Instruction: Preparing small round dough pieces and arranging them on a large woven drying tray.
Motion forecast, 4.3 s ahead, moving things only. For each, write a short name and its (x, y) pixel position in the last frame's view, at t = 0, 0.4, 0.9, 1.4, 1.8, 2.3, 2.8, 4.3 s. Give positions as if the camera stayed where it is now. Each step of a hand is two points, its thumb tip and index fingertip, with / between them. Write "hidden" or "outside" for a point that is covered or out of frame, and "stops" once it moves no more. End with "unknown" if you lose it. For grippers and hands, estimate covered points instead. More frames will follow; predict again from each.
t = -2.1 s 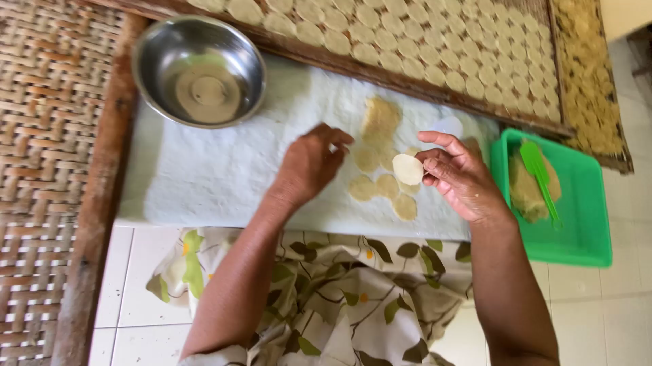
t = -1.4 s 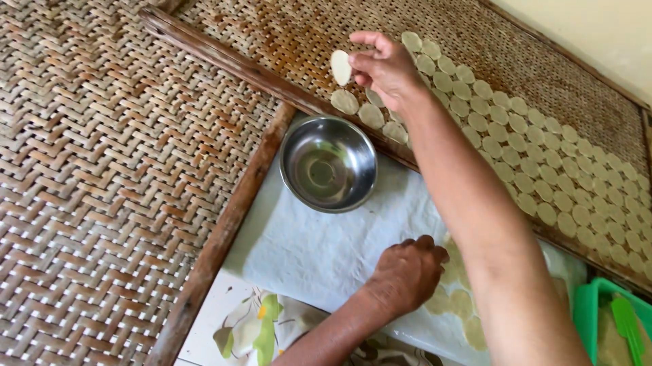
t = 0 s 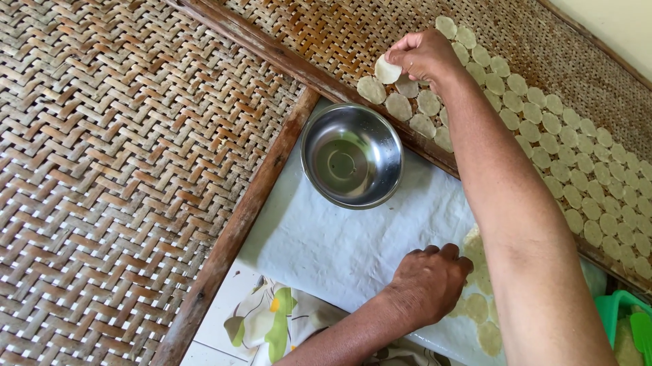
thin round dough disc: (388, 69) (390, 65) (386, 52) (368, 52) (366, 57) (357, 53) (372, 68) (385, 61)
left hand: (453, 287)/(460, 274) (456, 288)/(460, 274) (450, 291)/(461, 277) (445, 291)/(459, 275) (444, 293)/(459, 277) (443, 291)/(456, 279) (443, 293)/(458, 277) (435, 292)/(450, 278)
right hand: (386, 58)/(389, 56) (396, 58)/(394, 53) (399, 44)/(388, 36) (383, 51)/(379, 34) (382, 46)/(379, 43) (374, 48)/(373, 39) (388, 72)/(387, 62) (400, 73)/(393, 71)

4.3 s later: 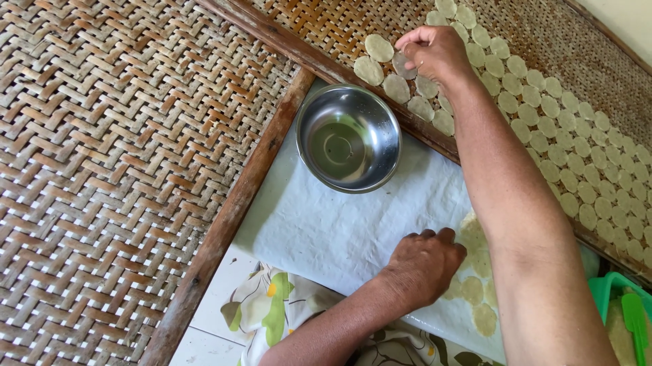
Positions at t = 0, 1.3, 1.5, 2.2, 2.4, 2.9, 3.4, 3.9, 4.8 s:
thin round dough disc: (485, 319) (485, 319) (485, 319) (504, 299) (509, 298) (524, 304) (545, 221) outside (406, 15)
left hand: (436, 275)/(451, 262) (445, 203)/(449, 204) (450, 209)/(450, 212) (454, 215)/(447, 211) (453, 215)/(446, 211) (449, 217)/(443, 213) (454, 227)/(450, 223) (452, 238)/(448, 226) (435, 252)/(442, 233)
right hand: (405, 49)/(398, 47) (505, 307)/(498, 285) (515, 314)/(508, 294) (501, 312)/(510, 294) (513, 309)/(518, 291) (540, 311)/(542, 294) (565, 222)/(568, 202) outside (424, 14)/(424, 3)

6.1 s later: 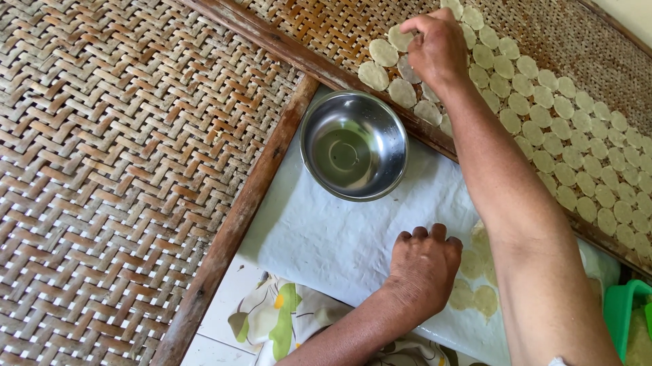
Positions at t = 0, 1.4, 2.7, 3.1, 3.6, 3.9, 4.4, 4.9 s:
left hand: (434, 277)/(441, 256) (441, 248)/(449, 240) (446, 244)/(459, 244) stops
right hand: (419, 43)/(405, 34) (550, 142)/(520, 117) (560, 267)/(572, 275) (545, 311)/(549, 304) (532, 336)/(527, 320) (526, 336)/(518, 323) (550, 268)/(548, 236) (555, 279)/(541, 258)

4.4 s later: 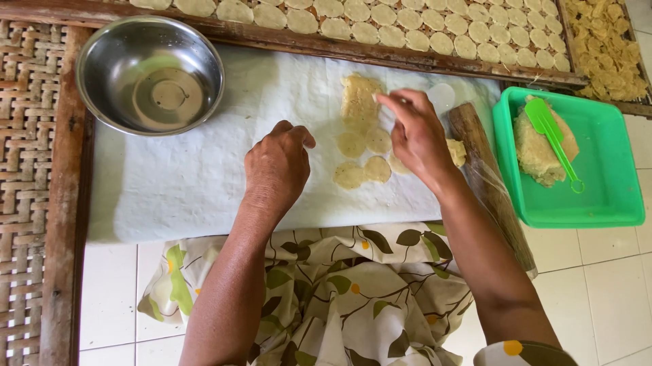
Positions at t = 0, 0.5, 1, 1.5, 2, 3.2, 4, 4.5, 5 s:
thin round dough disc: (378, 170) (378, 170) (378, 170) (374, 173) (392, 165) (353, 145) outside outside outside
left hand: (294, 147)/(307, 146) (293, 145)/(307, 143) (293, 148)/(308, 144) (298, 146)/(311, 144) (341, 141)/(351, 125) (320, 107)/(338, 95) (299, 115)/(294, 91) (304, 126)/(299, 99) (303, 125)/(296, 95)
right hand: (399, 128)/(379, 98) (406, 135)/(386, 122) (397, 169)/(372, 159) (385, 177)/(383, 170) (406, 173)/(400, 156) (362, 138)/(357, 106) outside outside outside

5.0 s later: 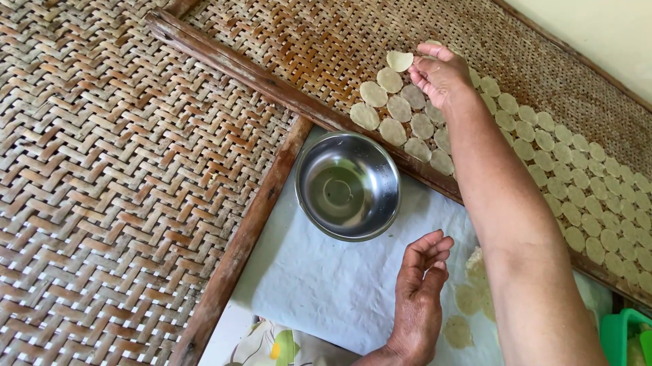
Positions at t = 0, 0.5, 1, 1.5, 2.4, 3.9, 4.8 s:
left hand: (440, 268)/(441, 236) (441, 266)/(443, 238) (438, 264)/(442, 237) (438, 264)/(444, 240) (437, 262)/(444, 242) (449, 228)/(463, 229) (446, 229)/(458, 224)
right hand: (416, 59)/(417, 46) (413, 66)/(418, 47) (418, 68)/(420, 48) (415, 65)/(419, 44) (414, 64)/(418, 45) (501, 346)/(487, 320) (496, 357)/(485, 341)

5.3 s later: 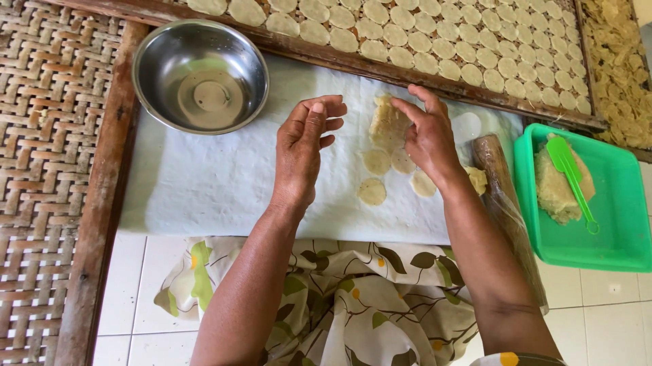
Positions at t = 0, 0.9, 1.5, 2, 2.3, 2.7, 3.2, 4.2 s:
thin round dough disc: (372, 191) (372, 191) (372, 191) (370, 189) (371, 189) (371, 195) (371, 190) (388, 160)
left hand: (319, 104)/(338, 102) (327, 111)/(342, 105) (332, 114)/(345, 105) (334, 116)/(347, 107) (337, 117)/(349, 109) (339, 119)/(352, 111) (340, 121)/(353, 112) (359, 131)/(377, 132)
right hand: (417, 133)/(395, 100) (372, 203)/(369, 184) (375, 209)/(377, 194) (381, 197)/(372, 176) (388, 195)/(376, 171) (373, 213)/(365, 179) (382, 202)/(369, 168) (415, 151)/(403, 113)

